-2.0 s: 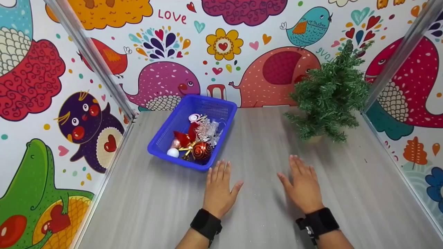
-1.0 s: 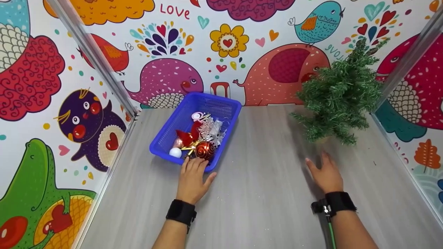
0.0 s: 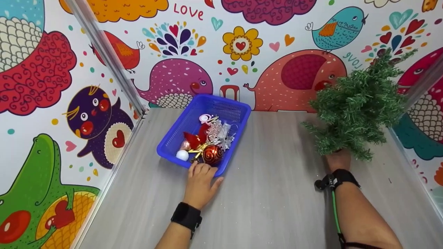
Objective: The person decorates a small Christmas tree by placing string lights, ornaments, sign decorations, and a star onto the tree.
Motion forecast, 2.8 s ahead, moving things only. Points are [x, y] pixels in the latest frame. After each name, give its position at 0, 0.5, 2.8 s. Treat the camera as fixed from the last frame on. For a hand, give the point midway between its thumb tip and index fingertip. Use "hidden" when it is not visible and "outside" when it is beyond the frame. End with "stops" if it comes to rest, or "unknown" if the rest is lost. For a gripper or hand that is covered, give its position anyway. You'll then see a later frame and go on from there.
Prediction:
blue plastic basket: [204, 134] [204, 134] [197, 144]
small green Christmas tree: [357, 109] [357, 110] [326, 135]
left hand: [220, 177] [215, 177] [213, 189]
right hand: [328, 144] [330, 149] [310, 174]

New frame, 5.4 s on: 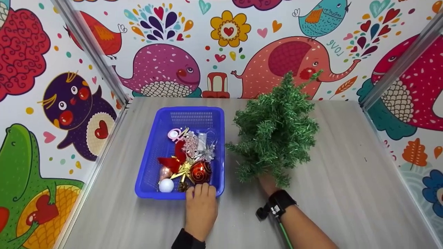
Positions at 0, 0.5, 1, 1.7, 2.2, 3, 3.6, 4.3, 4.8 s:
clear string lights with battery box: [203, 142] [203, 142] [203, 142] [203, 142] [203, 142] [203, 142] [203, 142] [228, 152] [229, 143]
left hand: [213, 197] [216, 198] [218, 165] [214, 135] [213, 143] [211, 136] [211, 152] [208, 153] [204, 141]

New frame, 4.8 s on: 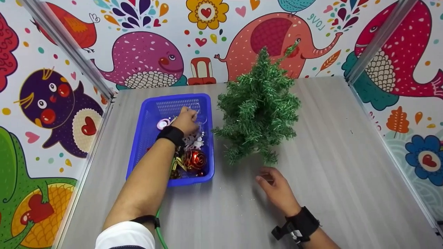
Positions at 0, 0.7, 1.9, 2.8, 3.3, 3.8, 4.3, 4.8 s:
clear string lights with battery box: [198, 119] [194, 113] [252, 189] [248, 180] [254, 173] [243, 184] [243, 184] [247, 178]
left hand: [192, 127] [183, 104] [239, 194] [255, 183] [253, 180] [244, 182] [237, 176] [206, 180]
right hand: [258, 177] [257, 178] [268, 181] [254, 182] [258, 183] [258, 188] [276, 176] [301, 160]

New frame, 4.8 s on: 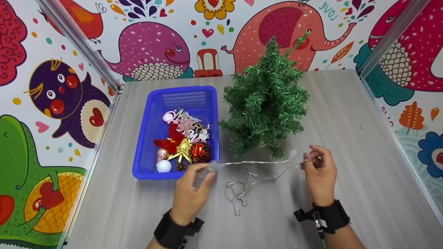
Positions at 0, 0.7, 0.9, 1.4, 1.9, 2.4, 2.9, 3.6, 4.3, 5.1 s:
clear string lights with battery box: [252, 172] [247, 157] [241, 169] [240, 174] [263, 183] [265, 184] [293, 176] [303, 177] [291, 172] [321, 185]
left hand: [210, 173] [130, 181] [117, 183] [113, 188] [185, 191] [194, 197] [197, 197] [215, 195] [197, 185] [258, 175]
right hand: [308, 155] [339, 149] [340, 153] [342, 161] [340, 157] [338, 156] [380, 135] [383, 135] [369, 161] [264, 193]

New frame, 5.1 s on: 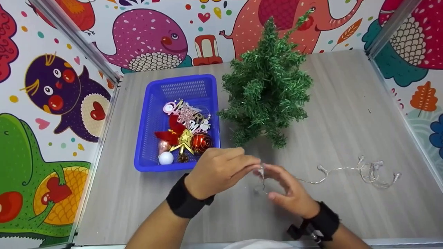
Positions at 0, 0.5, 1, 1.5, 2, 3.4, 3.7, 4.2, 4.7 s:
clear string lights with battery box: [324, 175] [310, 164] [304, 152] [313, 136] [320, 113] [327, 143] [332, 155] [330, 153] [331, 150]
left hand: [258, 166] [249, 151] [226, 125] [227, 122] [246, 122] [319, 132] [324, 132] [314, 137] [315, 139]
right hand: [266, 183] [298, 163] [305, 153] [316, 138] [328, 115] [326, 123] [325, 136] [325, 141] [337, 129]

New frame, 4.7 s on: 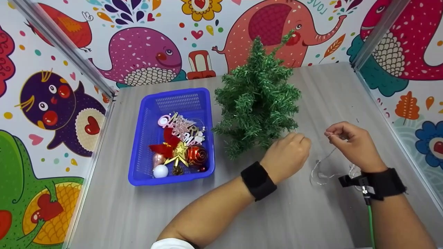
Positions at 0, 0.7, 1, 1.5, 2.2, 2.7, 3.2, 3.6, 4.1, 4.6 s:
clear string lights with battery box: [322, 159] [331, 134] [334, 133] [343, 121] [326, 116] [305, 112] [300, 121] [296, 124] [249, 63] [248, 66]
left hand: [305, 148] [292, 145] [283, 145] [281, 140] [285, 133] [295, 142] [190, 56] [220, 59] [247, 67] [245, 72]
right hand: [327, 138] [354, 129] [366, 130] [380, 108] [336, 54] [304, 59] [291, 52] [269, 48] [252, 61] [255, 68]

